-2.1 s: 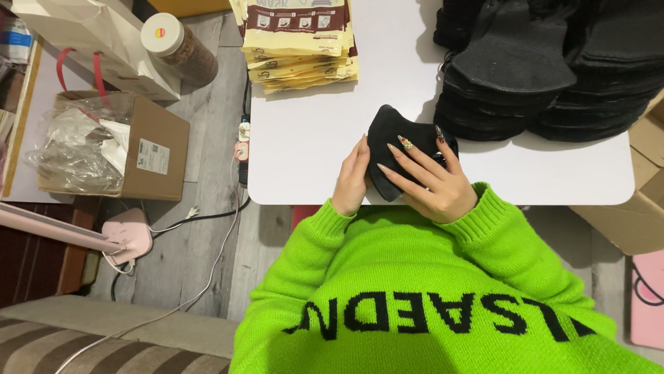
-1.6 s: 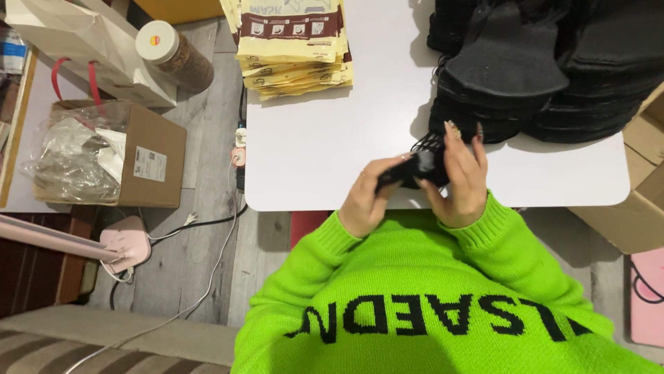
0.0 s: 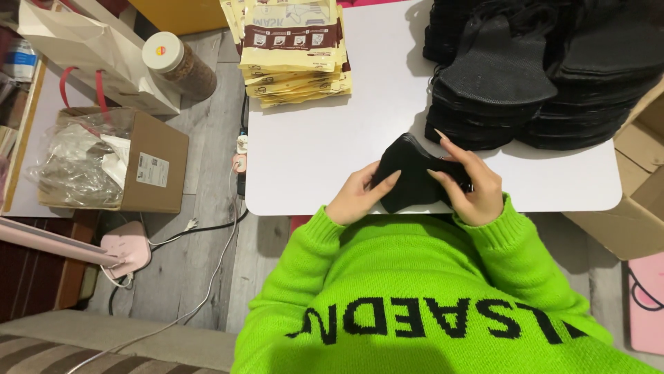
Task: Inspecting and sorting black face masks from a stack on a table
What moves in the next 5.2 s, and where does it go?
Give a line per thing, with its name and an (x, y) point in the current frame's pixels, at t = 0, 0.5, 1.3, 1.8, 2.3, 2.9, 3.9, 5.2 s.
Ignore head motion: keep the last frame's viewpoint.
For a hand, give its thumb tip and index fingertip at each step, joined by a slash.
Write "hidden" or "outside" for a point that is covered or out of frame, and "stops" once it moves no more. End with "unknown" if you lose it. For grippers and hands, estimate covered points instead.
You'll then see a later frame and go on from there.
small stack of black face masks: (417, 175) (408, 171) (403, 167) (404, 166) (405, 166) (405, 165) (393, 164) (393, 163)
single black face mask: (496, 69) (496, 69) (496, 69) (488, 67) (499, 54) (538, 150) (408, 162) (408, 162)
left hand: (398, 179)/(403, 161) (389, 168)/(394, 149) (374, 160)/(383, 149) (375, 160)/(384, 150) (376, 160)/(385, 150) (375, 159)/(384, 147) (367, 157)/(377, 142) (367, 158)/(377, 143)
right hand: (434, 171)/(444, 140) (431, 165)/(439, 143) (492, 107)/(513, 79) (494, 101)/(511, 81) (523, 83)/(534, 76) (543, 173)/(543, 186) (404, 187)/(382, 176) (407, 179)/(386, 173)

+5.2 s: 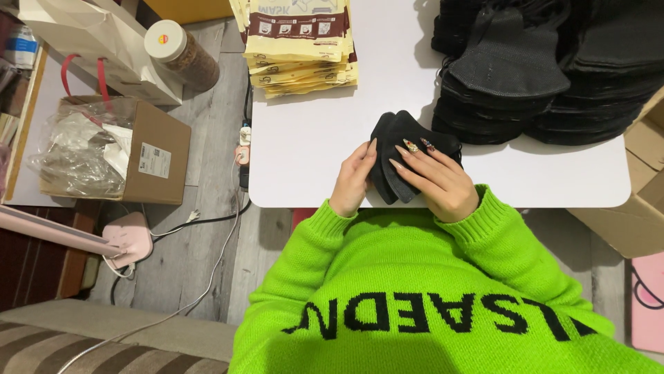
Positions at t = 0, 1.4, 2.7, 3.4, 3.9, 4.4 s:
right hand: (414, 174)/(393, 167) (416, 174)/(396, 167) (414, 173)/(392, 169) (407, 183)/(384, 171) (391, 206)/(383, 170) (389, 207)/(383, 170)

